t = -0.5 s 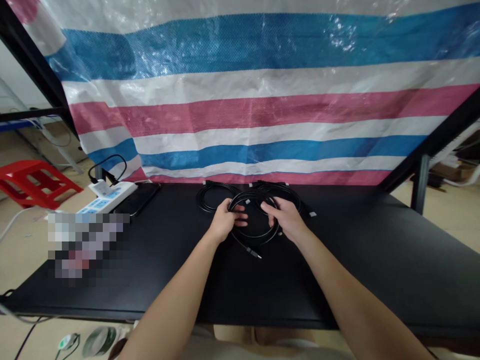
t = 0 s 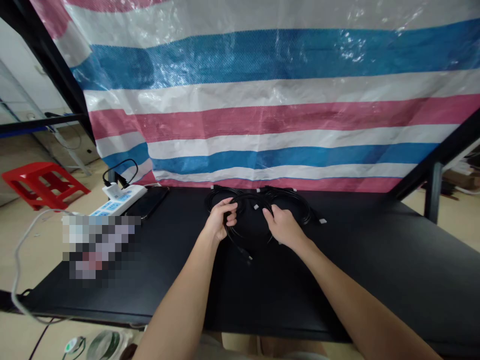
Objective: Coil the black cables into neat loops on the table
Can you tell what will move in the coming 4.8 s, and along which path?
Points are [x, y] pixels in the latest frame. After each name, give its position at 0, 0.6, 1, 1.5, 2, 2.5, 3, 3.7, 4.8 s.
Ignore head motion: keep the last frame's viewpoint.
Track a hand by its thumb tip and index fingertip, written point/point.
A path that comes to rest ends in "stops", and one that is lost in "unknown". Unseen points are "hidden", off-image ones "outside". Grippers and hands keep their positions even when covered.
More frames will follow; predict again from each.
black cable: [250, 220] [222, 198] [222, 199] [229, 196] [229, 196] [229, 196] [229, 196] hidden hidden
black cable: hidden [284, 205] [284, 205] [285, 203] [293, 198] [288, 201] [263, 194] [251, 196] [260, 195]
left hand: [238, 205]/[231, 202] [232, 214]/[229, 203] [229, 218]/[236, 209] [237, 214]/[241, 206] [239, 215]/[234, 202] [260, 221]/[258, 212] unknown
right hand: [262, 210]/[266, 218] [237, 197]/[237, 197] [241, 193]/[243, 191] [305, 210]/[306, 209] [315, 201]/[316, 201] [307, 214]/[314, 215] [334, 210]/[332, 206] [315, 217]/[312, 212] [290, 195]/[294, 211]

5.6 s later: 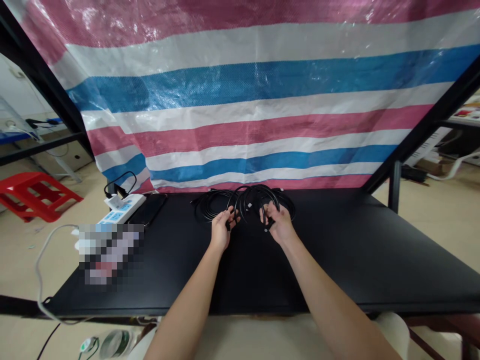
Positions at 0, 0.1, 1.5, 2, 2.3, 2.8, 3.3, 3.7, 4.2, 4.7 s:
black cable: [251, 203] [251, 204] [242, 195] [229, 192] [218, 194] [219, 202] [222, 199] stops
left hand: [231, 208]/[228, 220] [232, 208]/[228, 219] [230, 194]/[226, 193] [191, 195]/[192, 195] [185, 197]/[193, 200] [213, 205]/[207, 200] [228, 215]/[236, 210] [228, 215]/[235, 210] [232, 214]/[236, 213] [233, 212]/[233, 207]
right hand: [270, 207]/[275, 214] [260, 209]/[271, 214] [253, 199]/[254, 205] [245, 188]/[242, 197] [231, 190]/[230, 196] [231, 197]/[228, 198] [254, 201]/[246, 200] [287, 201]/[285, 199] [290, 203]/[290, 202] [288, 204]/[290, 206]

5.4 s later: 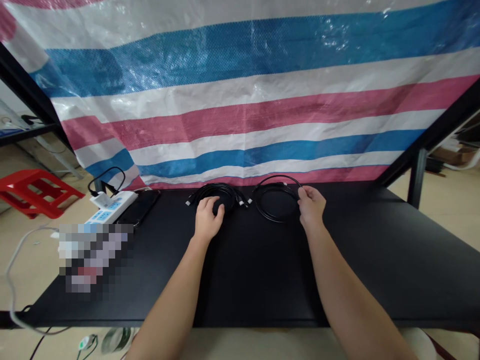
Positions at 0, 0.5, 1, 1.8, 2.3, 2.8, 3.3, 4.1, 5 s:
black cable: [277, 198] [273, 203] [260, 196] [254, 208] [254, 210] [253, 187] [246, 188] [258, 183] [242, 203]
left hand: [221, 204]/[221, 199] [249, 216]/[247, 204] [209, 193]/[209, 201] [198, 195]/[198, 203] [200, 193]/[200, 201] [175, 192]/[177, 202] [179, 195]/[180, 200] [209, 190]/[210, 205] [217, 194]/[220, 211]
right hand: [295, 187]/[298, 189] [297, 199]/[301, 194] [335, 186]/[324, 186] [281, 201]/[282, 198] [283, 201]/[286, 202] [322, 188]/[326, 188] [275, 202]/[288, 194] [273, 191]/[287, 195] [259, 195]/[257, 208]

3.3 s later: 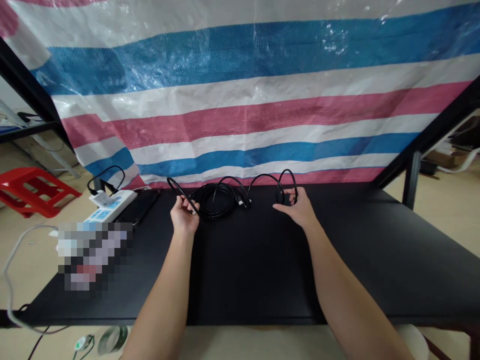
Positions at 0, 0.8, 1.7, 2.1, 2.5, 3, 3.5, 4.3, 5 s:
black cable: [246, 188] [258, 183] [241, 203] [238, 198] [212, 196] [211, 200] [242, 205] [279, 195] [281, 189]
stack of coiled black cables: [217, 200] [217, 200] [217, 200] [217, 200] [217, 200] [211, 204] [242, 208] [279, 198] [278, 198]
left hand: [180, 195]/[181, 200] [210, 189]/[211, 205] [217, 193]/[220, 211] [217, 196]/[215, 189] [196, 199]/[194, 189] [207, 206]/[201, 197] [222, 206]/[223, 209] [215, 204]/[218, 207] [216, 205]/[219, 206]
right hand: [274, 202]/[287, 194] [273, 191]/[287, 195] [259, 195]/[257, 208] [252, 197]/[251, 197] [226, 190]/[225, 193] [218, 196]/[218, 197] [247, 209]/[253, 216] [297, 196]/[298, 193] [302, 190]/[304, 192]

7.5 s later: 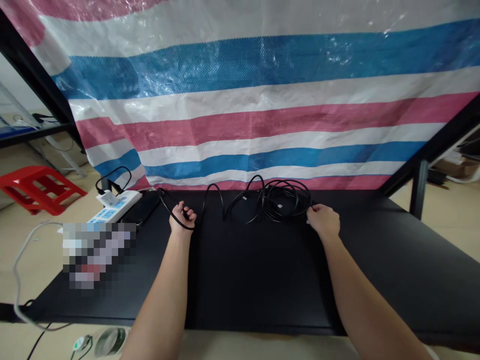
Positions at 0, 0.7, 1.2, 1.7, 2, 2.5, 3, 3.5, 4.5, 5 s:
black cable: [244, 199] [234, 201] [232, 206] [231, 205] [230, 206] [226, 191] [252, 197] [259, 196] [250, 197] [253, 209]
left hand: [185, 203]/[181, 203] [186, 202]/[182, 202] [182, 202]/[180, 202] [181, 201]/[181, 200] [183, 201]/[182, 199] [180, 202]/[179, 200] [178, 203]/[175, 203] [178, 197]/[180, 199] [218, 199]/[218, 212] [230, 201]/[233, 211]
right hand: [307, 208]/[307, 210] [256, 210]/[264, 200] [318, 205]/[316, 201] [282, 189]/[279, 189] [265, 203]/[264, 201] [274, 175]/[275, 179] [348, 190]/[342, 200] [299, 191]/[318, 195] [258, 207]/[267, 209] [280, 197]/[268, 214]

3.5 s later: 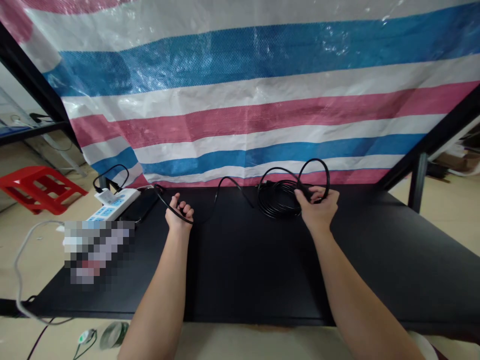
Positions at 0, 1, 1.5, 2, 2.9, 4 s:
black cable: [255, 192] [246, 194] [249, 205] [238, 205] [213, 201] [215, 200]
left hand: [175, 195]/[176, 197] [214, 196]/[214, 209] [226, 198]/[229, 207] [219, 200]/[218, 194] [220, 216]/[227, 213] [217, 207]/[217, 204]
right hand: [294, 187]/[314, 190] [254, 203]/[263, 205] [275, 193]/[264, 210] [249, 206]/[253, 213] [224, 194]/[229, 193] unknown

